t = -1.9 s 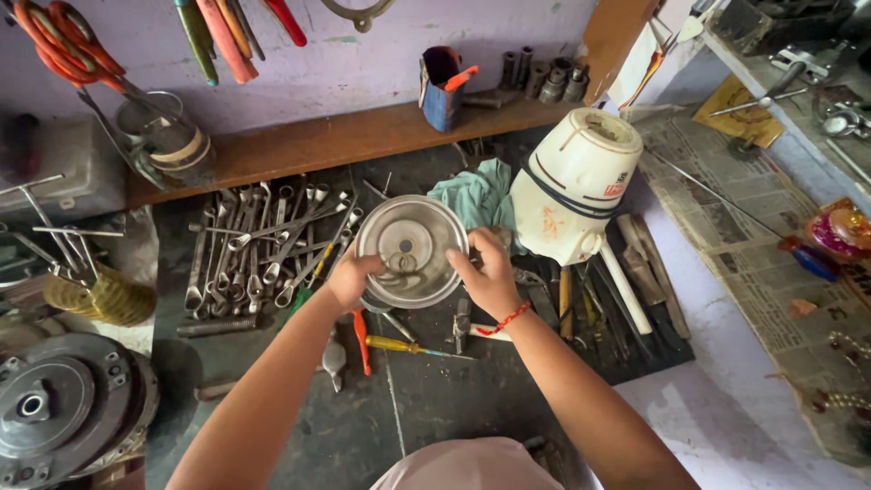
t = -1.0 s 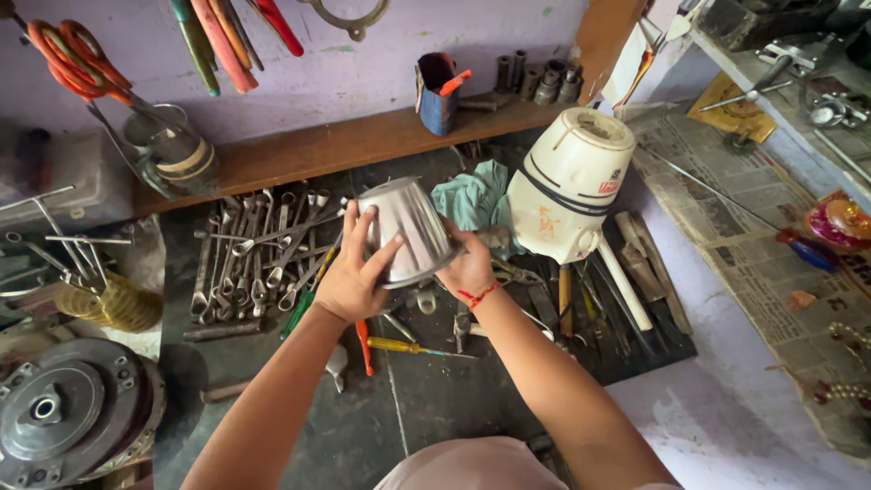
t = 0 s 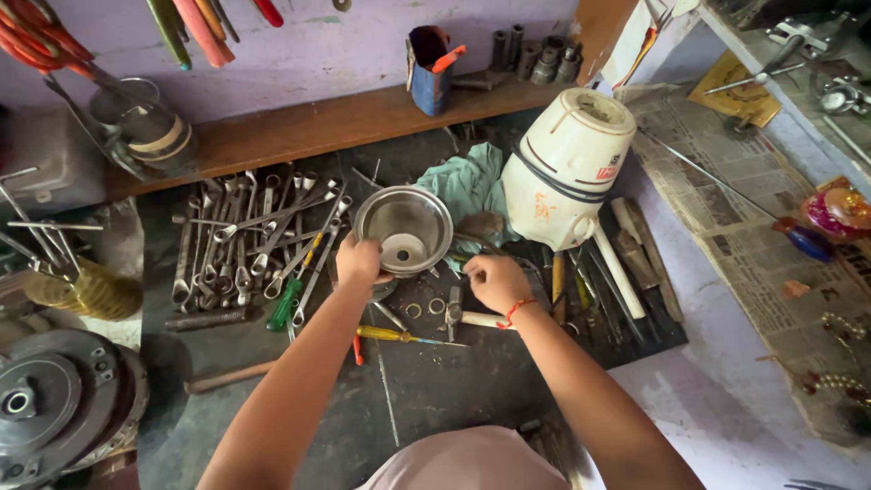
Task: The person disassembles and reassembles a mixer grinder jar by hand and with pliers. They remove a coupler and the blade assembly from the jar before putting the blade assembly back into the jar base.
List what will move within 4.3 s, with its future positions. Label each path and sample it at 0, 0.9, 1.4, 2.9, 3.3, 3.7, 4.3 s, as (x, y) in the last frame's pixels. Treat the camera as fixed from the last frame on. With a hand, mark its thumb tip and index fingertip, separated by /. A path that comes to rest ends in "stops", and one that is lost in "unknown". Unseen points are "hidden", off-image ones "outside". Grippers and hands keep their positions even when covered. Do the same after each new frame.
steel mixer jar: (403, 233) (409, 248) (412, 274) (440, 295) (425, 287) (432, 287) (436, 283)
small piece of sandpaper: (480, 229) (472, 230) (497, 190) hidden hidden hidden hidden
left hand: (374, 243)/(372, 227) (385, 263)/(378, 231) (377, 278)/(388, 247) (426, 261)/(436, 247) (428, 246)/(419, 245) (431, 246)/(427, 246) (430, 240)/(428, 239)
right hand: (474, 273)/(467, 268) (487, 245)/(478, 219) (505, 193)/(505, 195) (412, 290)/(410, 277) (410, 286)/(412, 284) (404, 285)/(400, 281) (415, 297)/(413, 293)

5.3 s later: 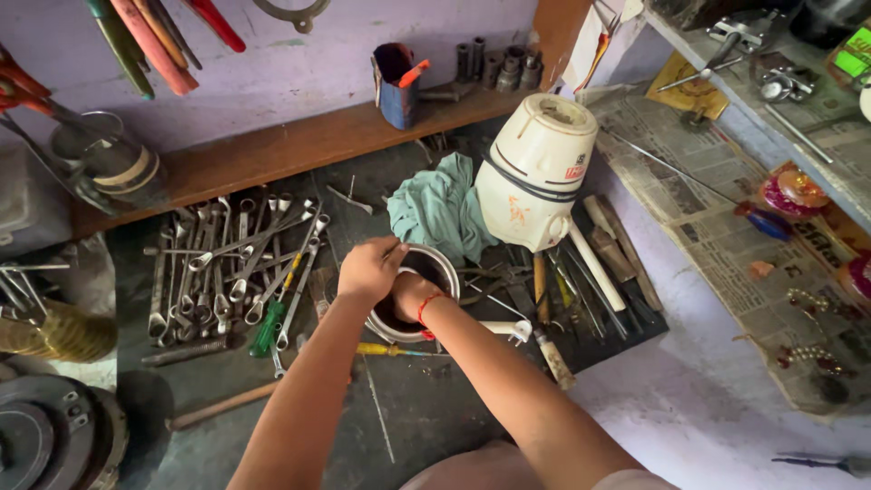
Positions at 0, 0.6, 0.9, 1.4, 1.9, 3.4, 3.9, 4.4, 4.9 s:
left hand: (405, 244)/(398, 248) (404, 244)/(389, 245) (404, 234)/(379, 235) (407, 235)/(385, 240) (415, 242)/(400, 245) (424, 242)/(406, 245) (423, 244)/(405, 245) (420, 244)/(402, 247) (425, 243)/(409, 245)
right hand: (400, 306)/(398, 300) (393, 306)/(389, 303) (390, 291)/(388, 296) (392, 296)/(386, 296) (396, 302)/(398, 296) (399, 298)/(400, 291) (396, 298)/(400, 281) (394, 303)/(397, 297) (385, 284)/(386, 278)

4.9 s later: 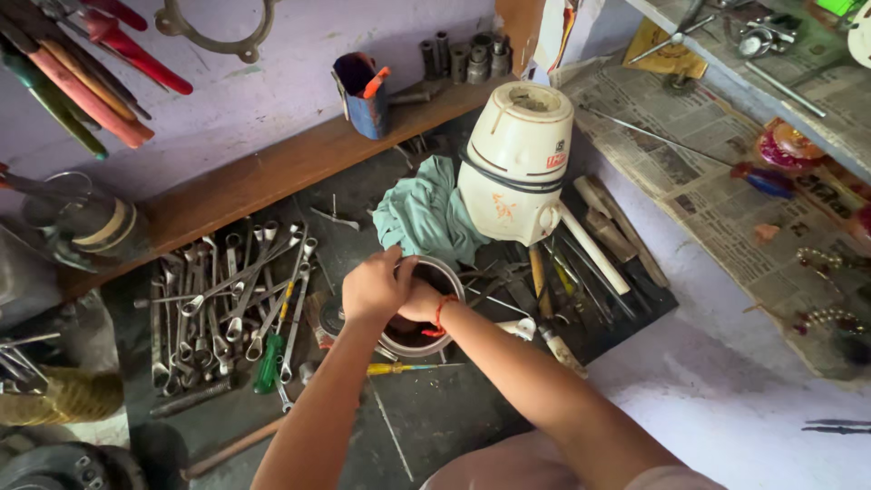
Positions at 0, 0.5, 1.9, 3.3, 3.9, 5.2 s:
steel mixer jar: (416, 306) (422, 306) (410, 298) stops
small piece of sandpaper: hidden hidden hidden (539, 127) (552, 113) (549, 122)
left hand: (414, 257)/(399, 260) (415, 261)/(402, 264) (388, 255)/(375, 266) (395, 249)/(379, 260) (388, 249)/(374, 259) (388, 253)/(375, 264)
right hand: (385, 299)/(386, 292) (393, 312)/(395, 305) (400, 321)/(398, 309) (552, 147)/(533, 135) (548, 127)/(553, 124) (553, 137)/(544, 131)

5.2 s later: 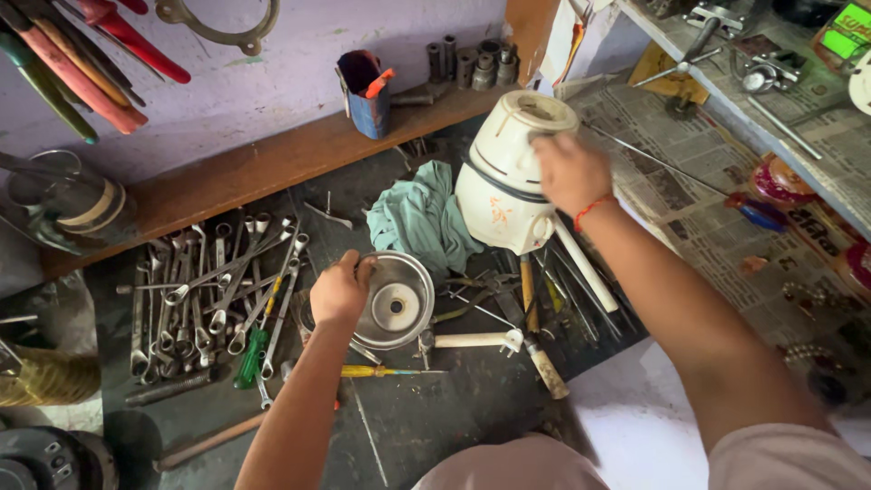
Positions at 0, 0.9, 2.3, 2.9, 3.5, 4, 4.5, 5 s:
small piece of sandpaper: (539, 139) (456, 211) (403, 320) (401, 250) (402, 253) (427, 270) (420, 262) (402, 253)
left hand: (370, 259)/(356, 269) (370, 260)/(356, 271) (362, 259)/(353, 272) (356, 277)/(359, 255) (356, 268)/(350, 276) stops
right hand: (542, 154)/(534, 148) (461, 227)/(461, 225) (421, 336)/(418, 335) (408, 262)/(405, 262) (410, 259)/(403, 260) (430, 286)/(432, 284) (424, 276)/(427, 273) (412, 261)/(410, 260)

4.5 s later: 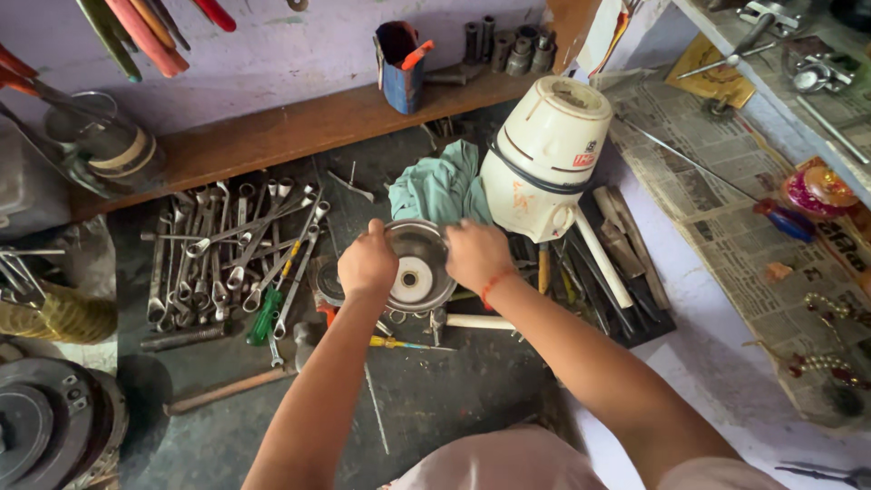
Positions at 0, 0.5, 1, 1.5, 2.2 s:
small piece of sandpaper: (448, 231) (431, 220) (458, 250) (430, 216) (458, 246)
right hand: (451, 245)/(453, 243) (441, 229)/(439, 228) (459, 264)/(462, 264) (442, 225)/(437, 225) (459, 257)/(459, 258)

